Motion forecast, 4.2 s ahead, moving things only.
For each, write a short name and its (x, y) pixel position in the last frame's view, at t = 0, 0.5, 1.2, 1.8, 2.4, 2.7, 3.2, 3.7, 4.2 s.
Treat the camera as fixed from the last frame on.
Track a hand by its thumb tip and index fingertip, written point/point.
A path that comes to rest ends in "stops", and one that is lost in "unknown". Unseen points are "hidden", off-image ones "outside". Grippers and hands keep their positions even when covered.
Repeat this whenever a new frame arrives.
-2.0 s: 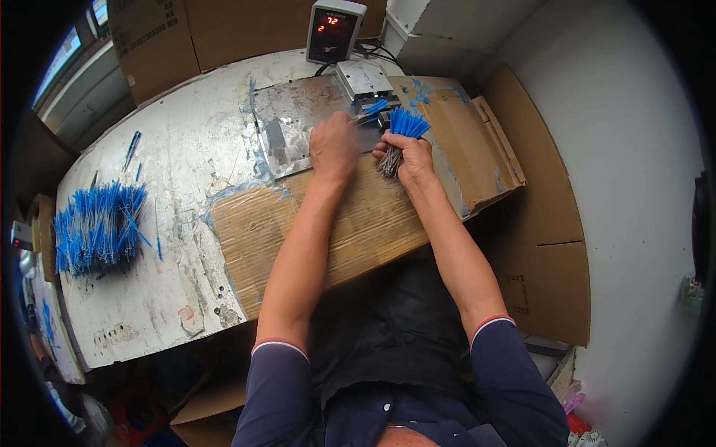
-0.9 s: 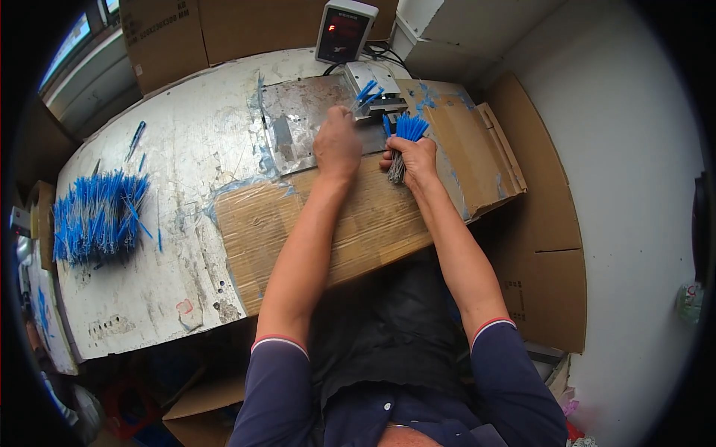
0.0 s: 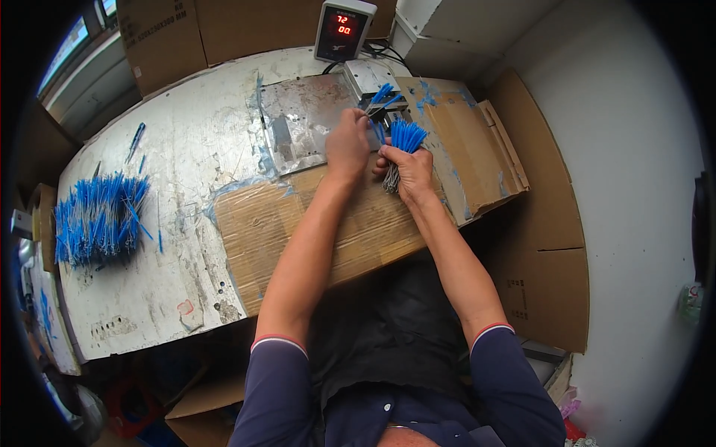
thick bundle of blue-tipped wires: (401, 151) (404, 140) (411, 143) (409, 138) (409, 132) (410, 138) (410, 144) (395, 150) (402, 152)
thin bunch of blue-tipped wires: (378, 101) (353, 90) (375, 110) (370, 109) (366, 101) (373, 108) (376, 115) (385, 105) (375, 97)
left hand: (364, 118)/(362, 116) (346, 111)/(342, 110) (359, 122)/(356, 121) (354, 122)/(350, 123) (353, 114)/(350, 113) (359, 120)/(354, 120) (360, 126)/(356, 126) (373, 121)/(370, 117) (366, 117)/(364, 115)
right hand: (383, 146)/(387, 142) (389, 139)/(390, 139) (394, 137)/(399, 135) (390, 137)/(397, 138) (392, 125)/(395, 130) (398, 132)/(399, 133) (396, 139)/(398, 142) (379, 153)/(383, 145) (382, 152)/(385, 151)

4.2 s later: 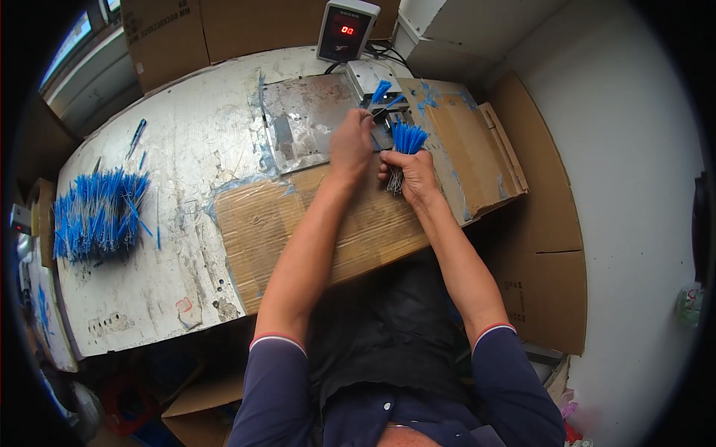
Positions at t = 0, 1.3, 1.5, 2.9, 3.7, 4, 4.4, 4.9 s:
thick bundle of blue-tipped wires: (404, 153) (412, 144) (411, 145) (410, 144) (412, 140) (419, 144) (422, 147) (410, 137)
thin bunch of blue-tipped wires: (378, 97) (374, 103) (379, 111) (360, 90) (371, 102) (376, 103) (378, 113) (365, 99)
left hand: (368, 117)/(366, 116) (363, 121)/(359, 121) (362, 126)/(361, 124) (358, 113)/(356, 112) (356, 121)/(355, 118) (360, 124)/(360, 122) (359, 131)/(361, 126) (351, 120)/(350, 121)
right hand: (384, 152)/(386, 151) (398, 137)/(401, 139) (399, 139)/(400, 141) (387, 148)/(396, 146) (397, 134)/(400, 135) (402, 136)/(405, 136) (405, 141)/(410, 140) (390, 135)/(396, 135)

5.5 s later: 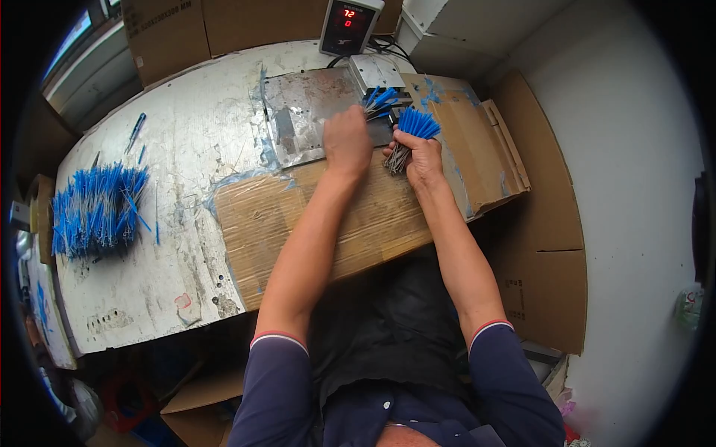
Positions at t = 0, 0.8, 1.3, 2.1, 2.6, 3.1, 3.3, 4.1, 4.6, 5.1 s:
thin bunch of blue-tipped wires: (378, 103) (370, 96) (367, 92) (380, 109) (372, 96) (378, 104) (377, 103) (366, 95) (378, 103) (379, 106)

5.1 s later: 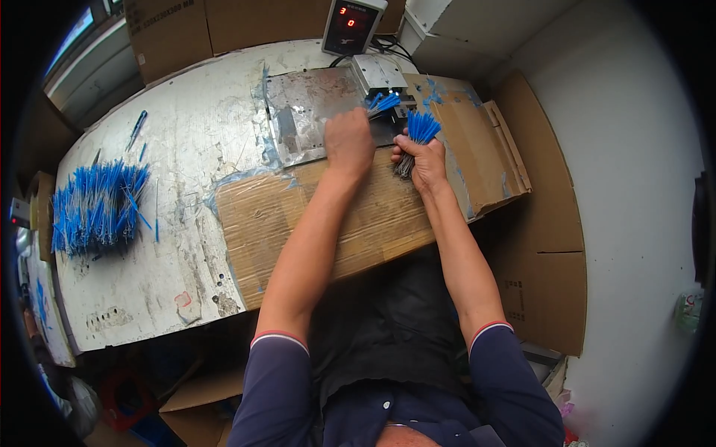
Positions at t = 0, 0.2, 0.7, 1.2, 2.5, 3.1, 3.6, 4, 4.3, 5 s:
thin bunch of blue-tipped wires: (381, 105) (385, 109) (377, 94) (389, 100) (382, 108) (364, 96) (374, 99) (380, 104) (383, 110) (375, 92)
left hand: (361, 122)/(363, 120) (362, 123)/(365, 121) (364, 112)/(359, 112) (378, 118)/(373, 116) (364, 120)/(363, 118) (348, 120)/(347, 117) (357, 115)/(356, 113) (362, 120)/(360, 116) (364, 121)/(363, 119) (369, 111)/(366, 110)
right hand: (400, 137)/(404, 129) (405, 136)/(404, 129) (400, 135)/(403, 134) (395, 145)/(400, 139) (399, 139)/(403, 136) (396, 132)/(399, 133) (400, 123)/(401, 126) (400, 133)/(402, 131) (398, 135)/(401, 134) (389, 141)/(391, 137)

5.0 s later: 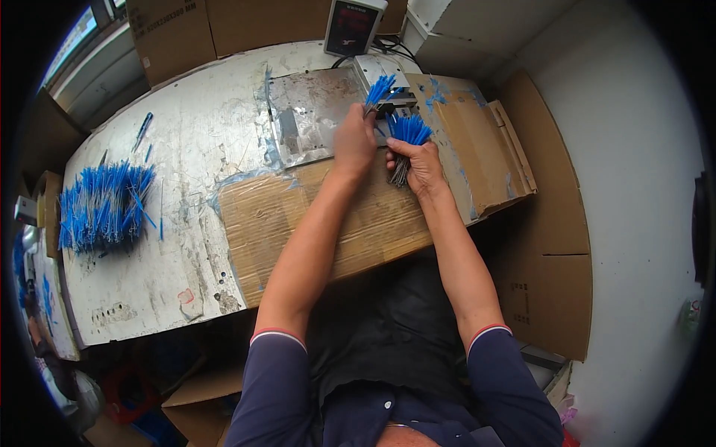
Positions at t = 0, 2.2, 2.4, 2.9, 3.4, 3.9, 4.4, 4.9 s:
thick bundle of blue-tipped wires: (407, 144) (412, 132) (413, 134) (413, 139) (411, 139) (408, 132) stops
thin bunch of blue-tipped wires: (377, 93) (372, 96) (378, 100) (385, 107) (376, 99) stops
left hand: (371, 112)/(368, 112) (356, 113)/(354, 111) (360, 117)/(361, 114) (365, 122)/(365, 120) (358, 119)/(357, 115) (361, 114)/(357, 111) stops
right hand: (391, 142)/(393, 138) (395, 129)/(401, 128) (399, 125)/(402, 127) (400, 132)/(403, 132) (398, 135)/(401, 136) (396, 133)/(397, 134) (395, 127)/(395, 129) (396, 126)/(397, 128)

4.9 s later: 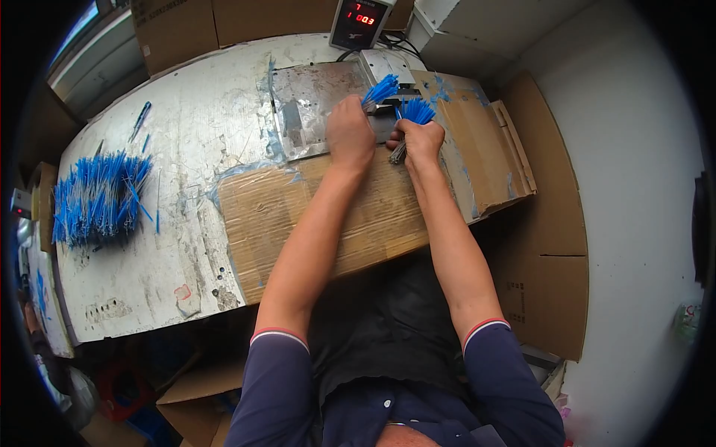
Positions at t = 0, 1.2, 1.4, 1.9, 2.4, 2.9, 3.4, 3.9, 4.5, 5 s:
thick bundle of blue-tipped wires: (411, 125) (419, 143) (415, 139) (416, 130) (418, 133) (420, 137) (414, 128) (420, 136) (419, 136) (417, 126)
thin bunch of blue-tipped wires: (379, 92) (387, 100) (370, 88) (377, 91) (382, 95) (389, 107) (374, 91) (385, 101) (388, 107) (375, 92)

